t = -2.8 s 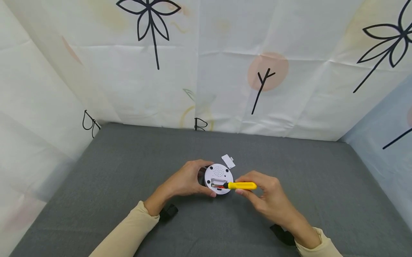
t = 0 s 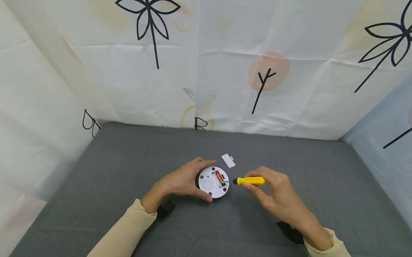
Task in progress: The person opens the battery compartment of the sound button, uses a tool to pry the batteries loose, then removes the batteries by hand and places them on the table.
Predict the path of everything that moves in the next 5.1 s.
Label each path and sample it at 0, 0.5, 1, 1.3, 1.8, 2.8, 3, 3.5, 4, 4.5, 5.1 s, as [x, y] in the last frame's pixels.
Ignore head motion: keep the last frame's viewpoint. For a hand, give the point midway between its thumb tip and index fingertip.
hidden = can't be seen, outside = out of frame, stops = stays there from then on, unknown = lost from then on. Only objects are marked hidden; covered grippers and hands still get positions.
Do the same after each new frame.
yellow-handled screwdriver: [245, 181] [247, 180] [248, 179] [248, 179] [245, 175] [241, 168] [240, 169] [240, 169] [241, 167] [231, 165] [251, 178]
left hand: [213, 182] [214, 185] [218, 188] stops
right hand: [244, 186] [246, 184] [247, 183] [246, 183] [243, 179] [238, 171] [237, 173] [237, 172] [236, 171] [228, 170] [249, 180]

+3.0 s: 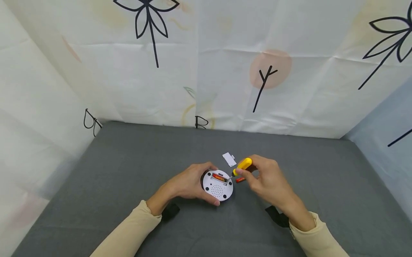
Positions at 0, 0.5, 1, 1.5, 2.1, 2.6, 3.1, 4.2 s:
yellow-handled screwdriver: [240, 168] [241, 168] [241, 166] [231, 164] [252, 177] [255, 185] [256, 183] [260, 179]
left hand: [219, 188] [218, 187] [218, 187] [219, 188] [218, 187] [217, 187] [216, 186] [215, 179]
right hand: [237, 173] [238, 171] [236, 170] [229, 170] [250, 180] [253, 187] [255, 185] [259, 180]

